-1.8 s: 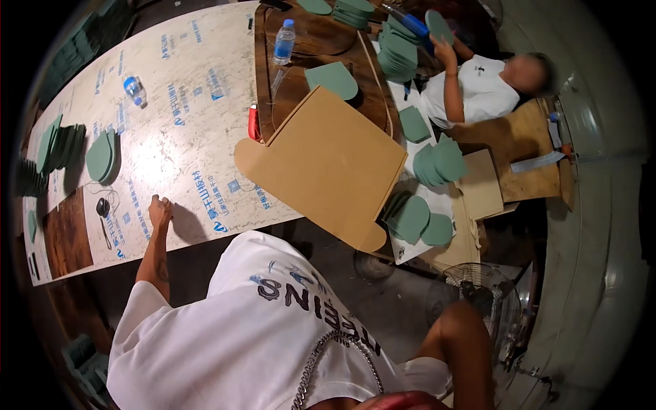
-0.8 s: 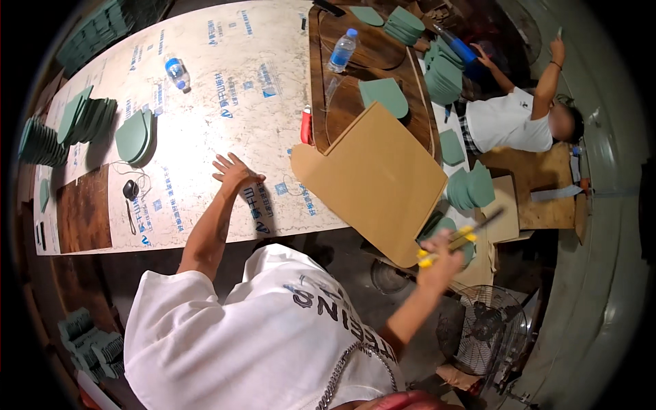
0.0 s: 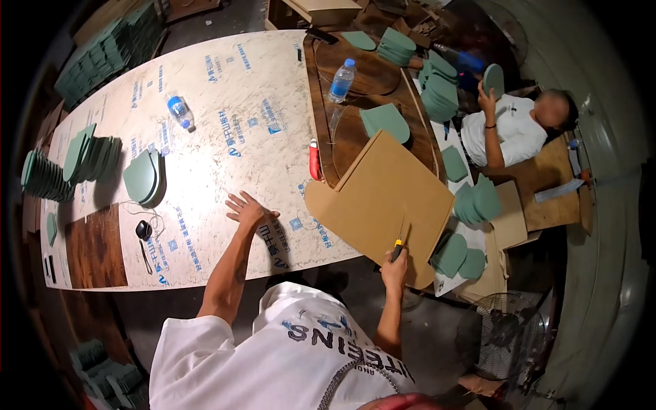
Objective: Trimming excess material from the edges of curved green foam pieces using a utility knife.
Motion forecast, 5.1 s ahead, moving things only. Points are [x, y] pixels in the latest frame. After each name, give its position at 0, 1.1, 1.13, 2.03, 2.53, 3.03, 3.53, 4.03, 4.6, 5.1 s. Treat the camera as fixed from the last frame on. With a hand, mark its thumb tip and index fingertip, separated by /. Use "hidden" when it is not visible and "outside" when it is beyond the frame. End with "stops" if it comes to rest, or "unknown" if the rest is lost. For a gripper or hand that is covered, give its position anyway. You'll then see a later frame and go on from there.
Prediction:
yellow and black utility knife: [398, 247] [384, 247] [382, 247] [311, 238] [309, 239] [309, 238] [308, 239] [330, 262] [360, 259] [403, 249]
right hand: [389, 252]/[404, 246] [376, 255]/[391, 248] [375, 255]/[389, 249] [309, 254]/[320, 243] [308, 255]/[320, 241] [308, 254]/[319, 241] [308, 255]/[318, 242] [322, 270]/[324, 265] [351, 273]/[351, 271] [397, 260]/[394, 261]

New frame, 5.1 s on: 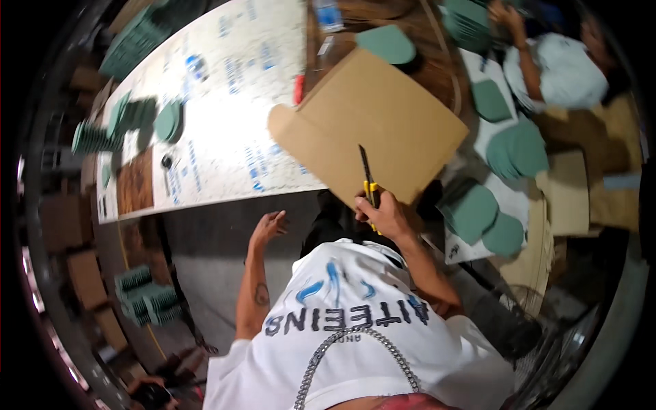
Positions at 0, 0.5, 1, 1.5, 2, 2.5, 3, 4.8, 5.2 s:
yellow and black utility knife: [371, 188] [432, 186] [353, 138] [351, 135] [378, 145] [478, 229] [475, 230] [388, 43] [380, 27]
curved green foam piece: [386, 43] [386, 43] [386, 43] [386, 43] [386, 43] [386, 43] [386, 43] [361, 43] [356, 27]
left hand: [284, 211]/[287, 217] [314, 174]/[317, 177] [301, 243]/[293, 250] [299, 260]/[293, 260] [291, 264]/[292, 270] [310, 228]/[299, 244] [317, 221]/[305, 237] [360, 49]/[361, 55] [350, 61]/[354, 42]
right hand: [359, 199]/[359, 200] [421, 190]/[425, 188] [364, 151]/[368, 137] [368, 148]/[369, 144] [378, 153]/[384, 146] [470, 223]/[470, 233] [470, 222]/[468, 225] [384, 53]/[398, 61] [378, 33]/[394, 29]

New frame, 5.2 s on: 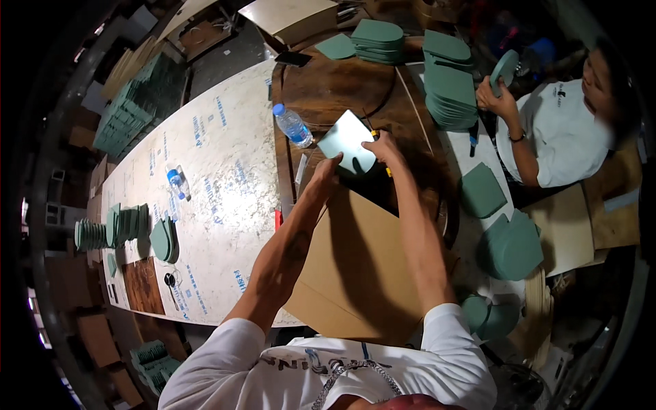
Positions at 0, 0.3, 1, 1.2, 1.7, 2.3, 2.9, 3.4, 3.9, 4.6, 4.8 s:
yellow and black utility knife: [375, 135] [390, 154] [396, 148] [376, 168] [184, 305] [188, 311] [185, 292] [198, 322] [210, 324] [212, 317] [195, 322]
curved green foam piece: [348, 142] [365, 156] [359, 136] [299, 169] [146, 327] [163, 331] [152, 297] [172, 298] [189, 302] [184, 303] [166, 305]
curved green foam piece: hidden hidden [344, 129] [301, 121] [156, 296] hidden hidden [180, 311] [187, 306] [198, 299] [201, 297]
left hand: [347, 177]/[349, 155] [352, 173]/[355, 155] [345, 146]/[334, 131] [290, 196]/[288, 158] [178, 328]/[162, 303] [172, 334]/[180, 328] [158, 295]/[166, 286] [176, 283]/[183, 276] [191, 298]/[199, 285] [191, 302]/[197, 299] [172, 306]/[178, 300]
right hand: [373, 146]/[391, 134] [376, 161]/[391, 158] [379, 149]/[388, 153] [344, 178]/[353, 165] [182, 316]/[171, 284] [180, 319]/[190, 311] [178, 291]/[185, 296] [190, 313]/[197, 317] [205, 314]/[210, 319] [203, 314]/[213, 314] [187, 317]/[195, 315]

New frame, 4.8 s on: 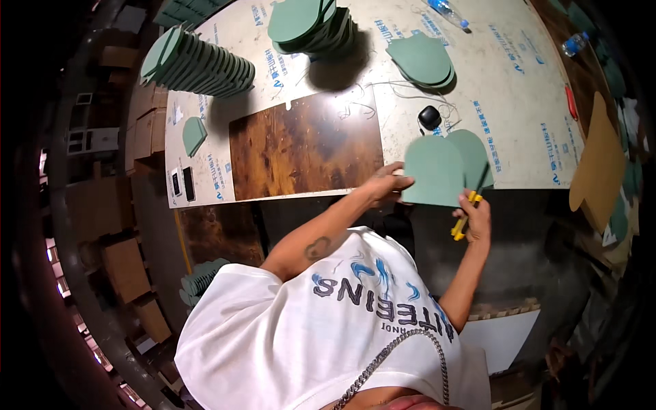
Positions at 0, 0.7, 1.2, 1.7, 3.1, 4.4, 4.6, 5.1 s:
yellow and black utility knife: [474, 199] [342, 239] [343, 213] [340, 192] [329, 209] [327, 217] [327, 225] [335, 231]
curved green foam piece: [434, 171] [300, 200] [307, 189] [303, 181] [325, 165] [318, 171] [322, 174] [321, 177]
left hand: [411, 179]/[411, 170] [275, 195]/[278, 202] [284, 175]/[298, 182] [275, 174]/[287, 176] [330, 152]/[330, 137] [320, 145]/[317, 130] [321, 148]/[319, 134] [315, 147]/[314, 141]
right hand: [458, 193]/[459, 190] [325, 227]/[333, 213] [333, 200]/[336, 193] [328, 180]/[332, 177] [323, 221]/[336, 210] [320, 226]/[335, 218] [321, 237]/[332, 226] [330, 241]/[339, 229]

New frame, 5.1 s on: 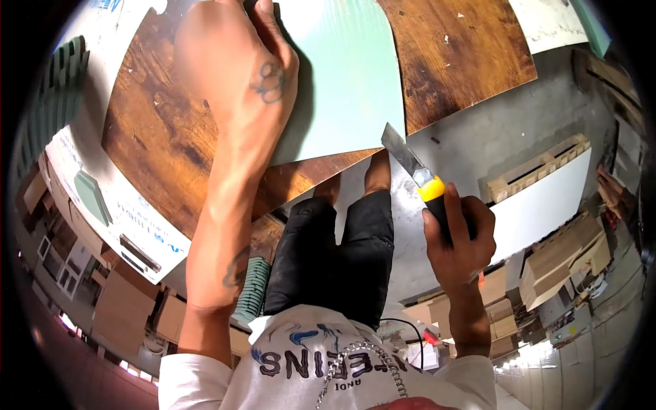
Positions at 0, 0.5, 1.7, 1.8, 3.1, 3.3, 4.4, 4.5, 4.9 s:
yellow and black utility knife: [429, 189] [419, 109] [424, 188] [417, 191] [420, 142] [429, 126] [431, 147] [425, 131] [425, 111]
curved green foam piece: [333, 77] [326, 80] [284, 67] [285, 67] [327, 74] stops
left hand: [265, 6]/outside [251, 14]/[241, 0] [252, 35]/[196, 22] [252, 35]/[197, 23] [272, 45]/[228, 22] [282, 39]/[228, 19] [282, 41]/[229, 19] [282, 41]/[228, 20] [275, 42]/[231, 20]
right hand: [426, 213]/[446, 184] [422, 148]/[439, 113] [420, 213]/[448, 183] [417, 215]/[446, 184] [421, 175]/[444, 138] [430, 163]/[450, 122] [432, 183]/[453, 138] [432, 166]/[450, 122] [432, 151]/[448, 111]

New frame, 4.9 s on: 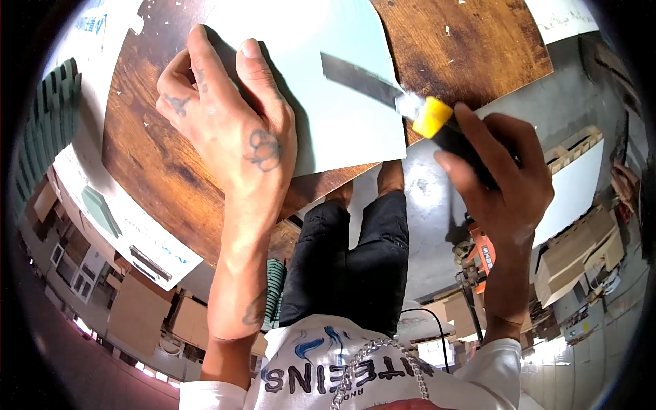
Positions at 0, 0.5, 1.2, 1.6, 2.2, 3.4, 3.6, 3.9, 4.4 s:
yellow and black utility knife: [430, 117] [442, 124] [442, 111] [452, 76] [458, 87] outside [457, 45] outside [530, 129]
curved green foam piece: [318, 82] [316, 80] [301, 64] [299, 62] [289, 39] [273, 21] [281, 25] [290, 21] [295, 34]
left hand: [256, 52]/[208, 33] [257, 55]/[210, 33] [243, 33]/[199, 19] [264, 25]/[219, 17] [256, 4]/outside outside outside/[188, 2] [221, 3]/outside [243, 18]/outside
right hand: [440, 160]/[457, 117] [445, 161]/[468, 114] [449, 145]/[466, 98] [460, 112]/[477, 63] [468, 128]/[482, 75] [440, 35]/outside [479, 81]/[473, 24] outside [473, 143]/[492, 129]

